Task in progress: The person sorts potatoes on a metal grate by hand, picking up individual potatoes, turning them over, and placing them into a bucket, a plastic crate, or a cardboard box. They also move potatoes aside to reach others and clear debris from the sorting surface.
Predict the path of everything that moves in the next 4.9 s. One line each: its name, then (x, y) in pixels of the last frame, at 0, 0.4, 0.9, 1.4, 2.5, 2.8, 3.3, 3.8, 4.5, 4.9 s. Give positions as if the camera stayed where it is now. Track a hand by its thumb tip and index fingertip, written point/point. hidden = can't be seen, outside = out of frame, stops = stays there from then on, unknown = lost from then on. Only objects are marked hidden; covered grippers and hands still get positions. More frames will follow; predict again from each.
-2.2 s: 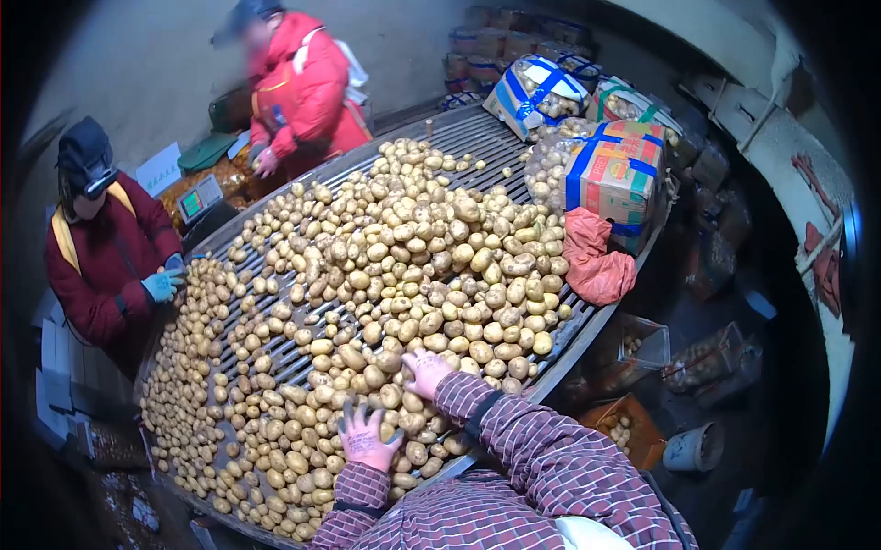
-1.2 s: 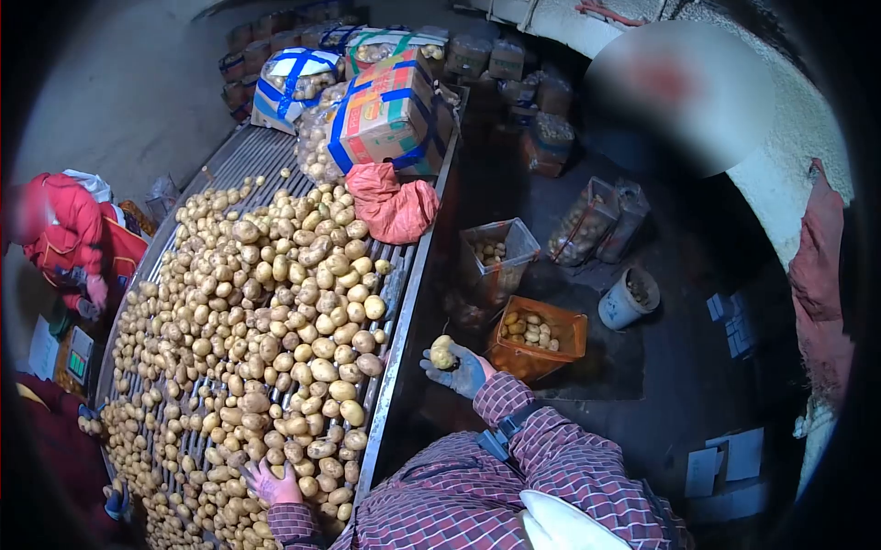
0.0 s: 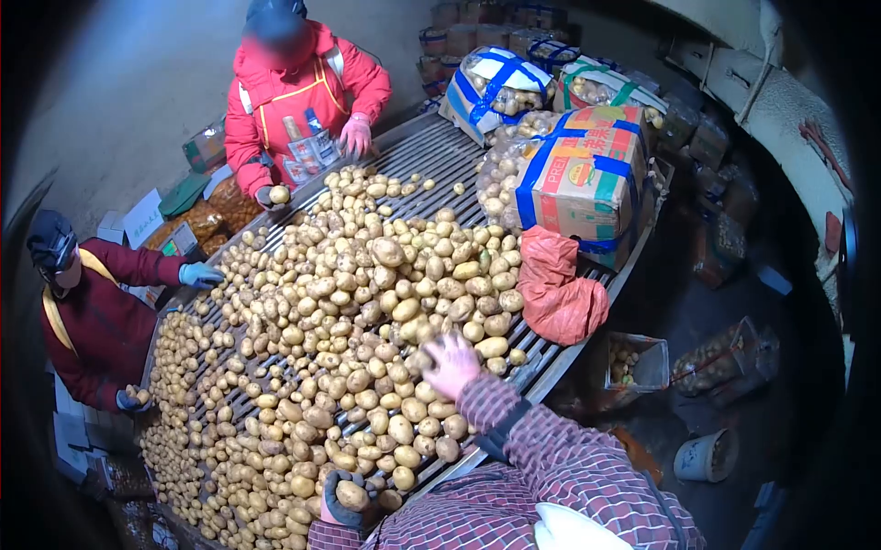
round yellow potato: (351, 495) (366, 470) (371, 483) (357, 484) (351, 506) (320, 522) outside outside hidden hidden
oblong yellow potato: hidden hidden (371, 452) (331, 461) (328, 484) (293, 506) outside outside hidden hidden
oval tan potato: hidden hidden hidden (361, 456) (357, 478) (312, 496) outside outside hidden hidden
small handful of potatoes: hidden hidden hidden hidden hidden hidden (325, 424) outside hidden hidden
left hand: (343, 476)/(353, 480) (358, 452)/(364, 447) (352, 455)/(370, 437) (362, 468)/(363, 437) (302, 484)/(338, 464) (280, 504)/(306, 485) outside outside (198, 500)/(192, 497) (316, 516)/(308, 491)
right hand: (426, 371)/(427, 342) (411, 346)/(417, 324) (442, 320)/(453, 301) (413, 398)/(404, 366) (349, 335)/(360, 316) (365, 356)/(371, 328) (306, 395)/(300, 407) (189, 549)/outside (386, 485)/(391, 463) (351, 514)/(341, 480)

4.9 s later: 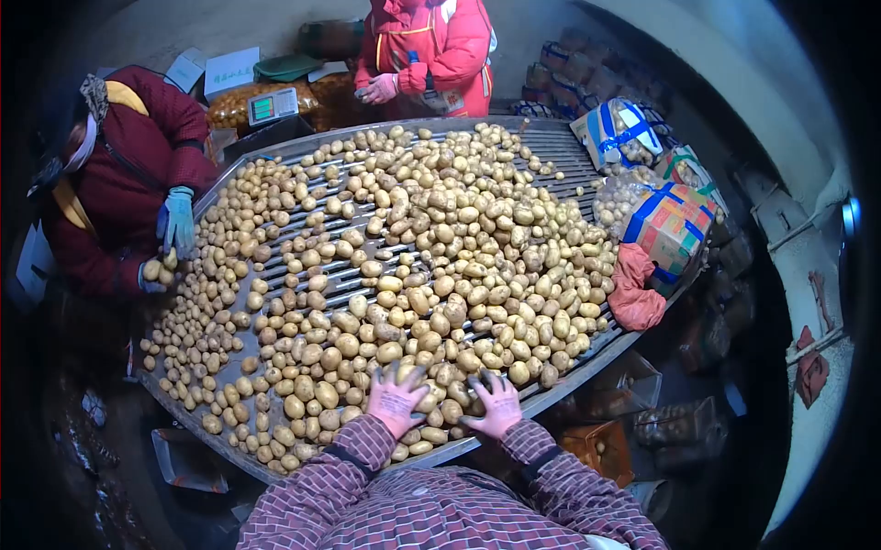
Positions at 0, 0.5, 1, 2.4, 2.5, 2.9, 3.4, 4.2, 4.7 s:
handful of large potatoes: hidden hidden hidden hidden hidden (381, 320) (363, 381) (510, 411) (640, 445)
left hand: (423, 418)/(426, 387) (364, 355)/(353, 326) (331, 418)/(327, 389) (325, 380)/(316, 356) (324, 382)/(314, 357) (303, 381)/(307, 369) (338, 376)/(330, 356) (493, 410)/(481, 388) (543, 413)/(546, 395)
right hand: (464, 418)/(471, 379) (389, 364)/(372, 323) (421, 394)/(414, 378) (357, 316)/(359, 314) (354, 311)/(356, 311) (381, 308)/(371, 314) (376, 367)/(359, 374) (525, 397)/(500, 396) (648, 443)/(640, 438)

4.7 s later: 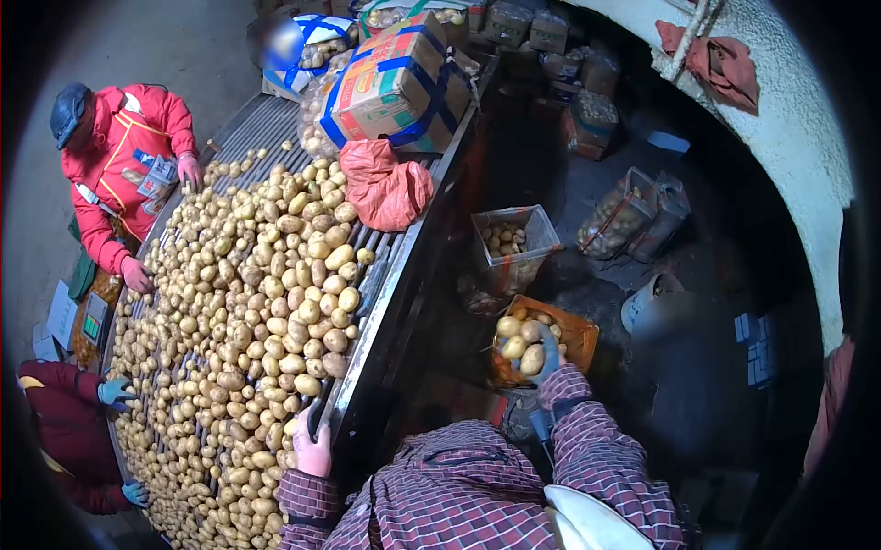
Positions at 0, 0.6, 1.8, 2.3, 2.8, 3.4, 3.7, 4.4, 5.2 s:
handful of yellow potatoes: hidden hidden hidden hidden hidden (264, 367) (248, 414) hidden hidden
left hand: (327, 424)/(317, 404) (289, 479)/(261, 472) (238, 459)/(214, 439) (225, 478)/(209, 469) (226, 473)/(206, 465) (225, 415)/(219, 404) (227, 422)/(224, 415) (200, 499)/(198, 489) (201, 475)/(199, 471)
right hand: (534, 331)/(518, 333) (292, 360)/(280, 333) (222, 420)/(211, 390) (218, 427)/(209, 413) (219, 365)/(213, 359) (254, 361)/(254, 359) (235, 410)/(233, 407) (228, 440)/(228, 436) (227, 446)/(216, 443)

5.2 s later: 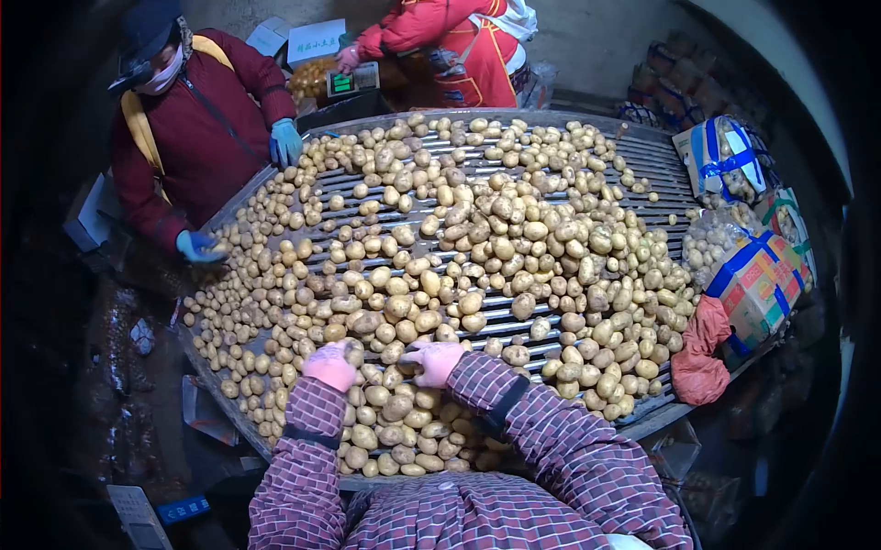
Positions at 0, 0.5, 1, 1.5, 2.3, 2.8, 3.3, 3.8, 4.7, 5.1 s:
handful of yellow potatoes: hidden hidden (483, 404) (550, 388) (537, 405) (543, 359) (379, 440) (188, 445) hidden hidden
handful of small potatoes: hidden hidden hidden hidden (478, 285) (451, 294) (345, 460) (198, 456) hidden hidden
left hand: (348, 360)/(345, 349) (385, 356)/(393, 340) (382, 347)/(382, 330) (485, 287)/(484, 271) (485, 295)/(472, 278) (464, 298)/(464, 283) (335, 453)/(339, 440) (189, 459)/(192, 443) (346, 437)/(321, 397) (398, 434)/(405, 402)
right hand: (418, 381)/(403, 359) (433, 411)/(422, 391) (467, 408)/(450, 395) (544, 399)/(532, 363) (527, 421)/(529, 374) (533, 381)/(539, 334) (388, 462)/(357, 420) (199, 459)/(172, 436) (507, 442)/(539, 408) (439, 465)/(430, 427)

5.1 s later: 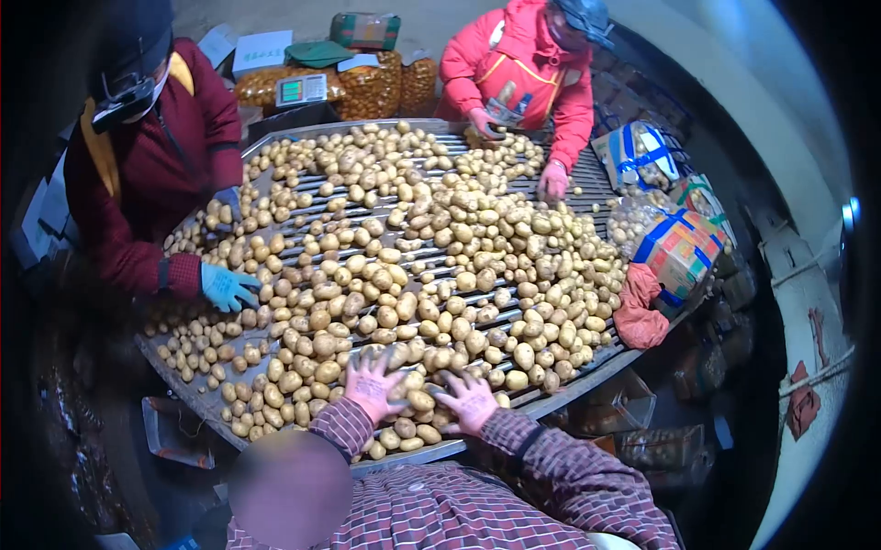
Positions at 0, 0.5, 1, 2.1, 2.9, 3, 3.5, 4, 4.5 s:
oval tan potato: hidden hidden hidden (378, 440) (344, 453) (328, 454) (204, 473) hidden hidden
oval yellow potato: hidden hidden hidden hidden (399, 401) (380, 410) (201, 454) hidden hidden
left hand: (403, 405)/(403, 372) (356, 366)/(336, 331) (405, 363)/(400, 336) (376, 421)/(379, 420) (326, 443)/(355, 435) (321, 444)/(345, 434) (192, 469)/(200, 451) (326, 402)/(312, 382) (379, 412)/(369, 385)
right hand: (447, 428)/(433, 390) (453, 408)/(444, 376) (503, 364)/(516, 349) (424, 423)/(406, 409) (399, 409)/(401, 391) (381, 420)/(385, 401) (339, 444)/(328, 419) (443, 435)/(427, 413) (515, 398)/(522, 379)

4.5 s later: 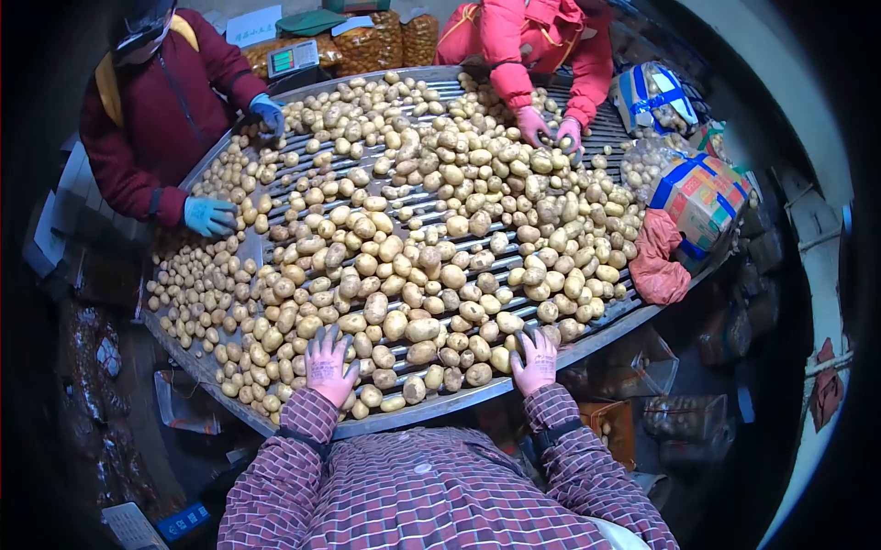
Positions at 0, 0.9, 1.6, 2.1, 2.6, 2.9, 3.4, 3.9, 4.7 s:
left hand: (360, 368)/(350, 339) (276, 380)/(248, 353) (385, 385)/(377, 349) (385, 388)/(375, 349) (394, 372)/(372, 337) (394, 367)/(369, 335) (391, 360)/(361, 339) (370, 368)/(339, 357) (535, 249)/(556, 246)
right hand: (512, 355)/(520, 333) (514, 354)/(523, 333) (514, 353)/(522, 333) (514, 354)/(523, 336) (515, 355)/(524, 335) (537, 347)/(536, 329) (640, 261)/(646, 239) (619, 181)/(616, 179) (614, 200)/(610, 193)

